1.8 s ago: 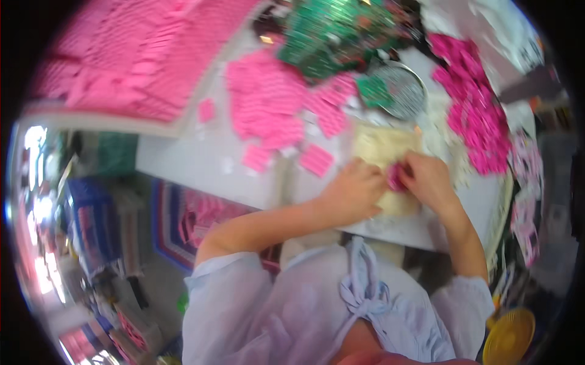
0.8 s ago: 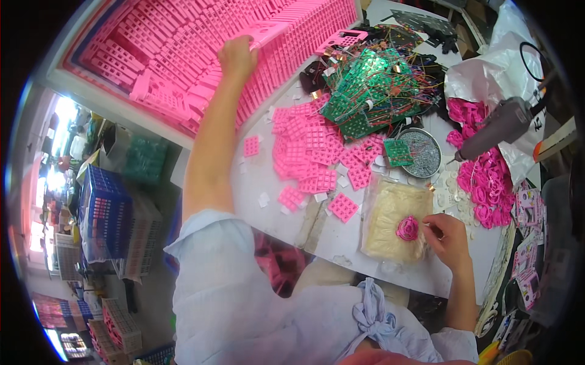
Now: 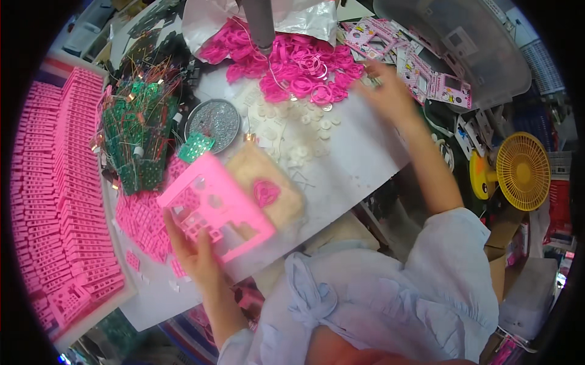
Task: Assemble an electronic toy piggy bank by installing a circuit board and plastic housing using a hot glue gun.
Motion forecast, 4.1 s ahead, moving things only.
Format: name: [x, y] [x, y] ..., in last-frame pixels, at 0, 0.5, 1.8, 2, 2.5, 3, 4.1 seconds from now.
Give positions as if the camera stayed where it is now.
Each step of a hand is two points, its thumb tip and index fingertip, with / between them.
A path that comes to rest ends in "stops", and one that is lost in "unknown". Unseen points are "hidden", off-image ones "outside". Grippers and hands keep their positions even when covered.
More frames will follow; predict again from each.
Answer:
pink plastic housing panel: [217, 208] [238, 197] [227, 182] [225, 177] [229, 188] [229, 190] [234, 200]
Hello Kitty printed faceplate: hidden [440, 58] [236, 212] [228, 210] [230, 208] [231, 207] [238, 215]
left hand: [204, 226]/[165, 209] [222, 214]/[222, 197] [240, 228]/[194, 208] [234, 230]/[186, 215] [242, 223]/[195, 207] [246, 220]/[196, 205] [257, 229]/[209, 212]
right hand: [360, 97]/[366, 72] [443, 66]/[447, 58] [256, 220]/[237, 178] [259, 206]/[244, 182] [256, 226]/[238, 193] [262, 229]/[235, 191] [268, 236]/[237, 200]

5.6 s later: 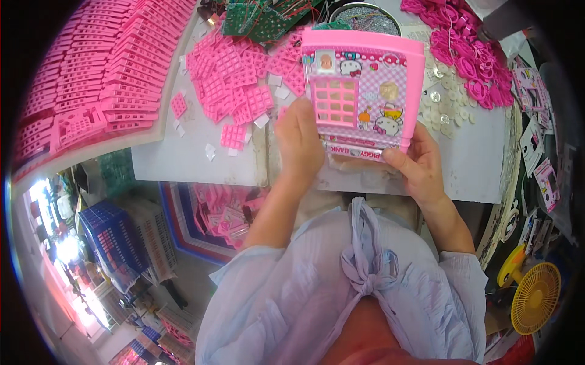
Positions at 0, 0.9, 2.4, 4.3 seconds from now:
pink plastic housing panel: [362, 93] [365, 116] [361, 114] [361, 114]
small white plastic disc: hidden hidden [389, 133] [381, 123]
grey electric screwdriver: [505, 18] hidden hidden [508, 73]
left hand: [304, 102]/[319, 115] [323, 157]/[345, 143] [375, 150]/[376, 137] [383, 76]/[381, 73]
right hand: [387, 151]/[387, 115] [398, 134]/[392, 100] [395, 135]/[398, 128] [470, 65]/[454, 28]

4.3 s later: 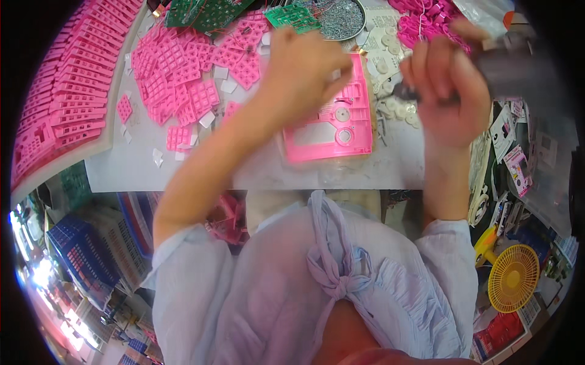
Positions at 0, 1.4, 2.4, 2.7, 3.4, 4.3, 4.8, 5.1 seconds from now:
grey electric screwdriver: [507, 73] [485, 50] hidden hidden hidden hidden hidden hidden
pink square keypad: hidden hidden [259, 89] [295, 136] [299, 106] stops
green and brown circuit board with wires: [292, 18] [292, 18] [292, 18] [292, 18] [292, 18] outside [244, 80] [226, 78]
left hand: [345, 62]/[342, 59] [281, 61]/[281, 56] [231, 92]/[250, 91] [262, 120]/[287, 120] [256, 121]/[263, 119] [218, 16]/[229, 16] [245, 98]/[244, 64] [226, 92]/[225, 67]
right hand: [458, 56]/[442, 12] [435, 55]/[429, 16] [361, 112]/[358, 83] [316, 127]/[299, 97] [306, 97]/[308, 81] [321, 79]/[320, 47] [293, 91]/[286, 73] [338, 73]/[330, 70]

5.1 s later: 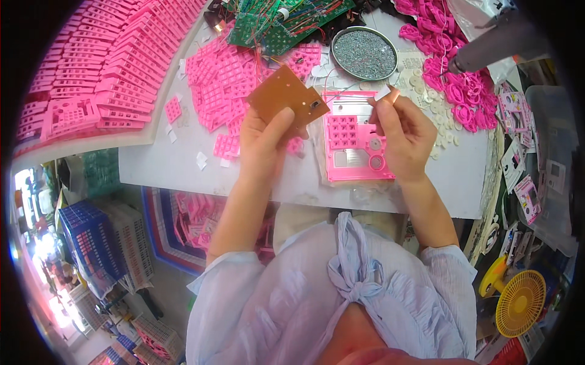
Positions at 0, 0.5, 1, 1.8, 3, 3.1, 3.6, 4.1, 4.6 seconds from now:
grey electric screwdriver: [495, 44] [495, 44] [495, 44] [495, 44] hidden hidden [476, 39] [496, 138] [479, 150]
green and brown circuit board with wires: [286, 100] [286, 114] [292, 133] [362, 159] [343, 129] stops
left hand: [284, 112]/[284, 91] [285, 126]/[300, 99] [289, 139]/[297, 121] [343, 200]/[350, 179] [341, 186]/[339, 149] [341, 173]/[338, 147] [369, 48]/[364, 44] [359, 149]/[363, 141] [355, 155]/[357, 148]
right hand: [375, 107]/[369, 105] [345, 79]/[339, 94] [427, 221]/[423, 212] [368, 157]/[354, 138] [377, 147]/[365, 124] [440, 97]/[435, 77] [436, 30]/[439, 19] [456, 137]/[448, 79] [406, 149]/[410, 111]

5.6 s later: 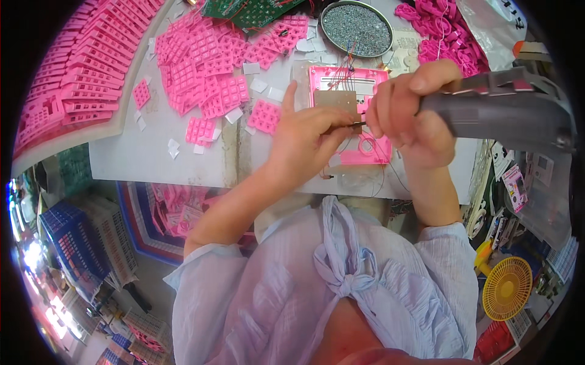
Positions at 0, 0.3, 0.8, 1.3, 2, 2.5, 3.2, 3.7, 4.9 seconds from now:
grey electric screwdriver: [494, 111] [492, 122] [449, 108] [431, 98] [411, 60] [489, 37] stops
left hand: [342, 133]/[344, 126] [357, 128]/[356, 117] [343, 21]/[337, 25] [334, 84]/[334, 77] [334, 159]/[329, 142] [327, 138]/[327, 133] [330, 136]/[330, 128] [334, 139]/[335, 130] [329, 137]/[330, 129]
right hand: [427, 122]/[418, 74] [425, 118]/[423, 80] [363, 115]/[365, 91] [346, 121]/[349, 96] [322, 78]/[329, 68] [322, 96]/[320, 66] [345, 128]/[344, 122] [345, 129]/[344, 126] [349, 130]/[349, 126]

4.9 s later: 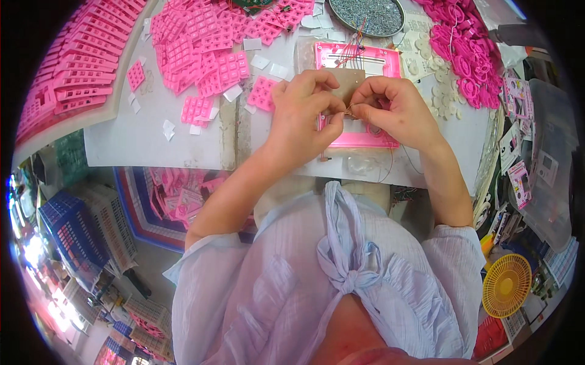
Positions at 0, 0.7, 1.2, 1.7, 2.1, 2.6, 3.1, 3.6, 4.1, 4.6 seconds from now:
left hand: [335, 118]/[337, 109] [336, 114]/[336, 108] [334, 116]/[334, 109] [339, 117]/[341, 106] [335, 123]/[336, 109] [310, 154]/[304, 147] [333, 120]/[335, 110] [360, 137]/[361, 130] [371, 137]/[380, 126] [371, 144]/[386, 129]
right hand: [357, 111]/[357, 107] [350, 116]/[350, 104] [354, 120]/[352, 112] [349, 134]/[348, 124] [356, 145]/[345, 129] [346, 141]/[339, 120] [354, 150]/[348, 133] [374, 143]/[377, 123] [393, 152]/[393, 143] [393, 154]/[394, 145]

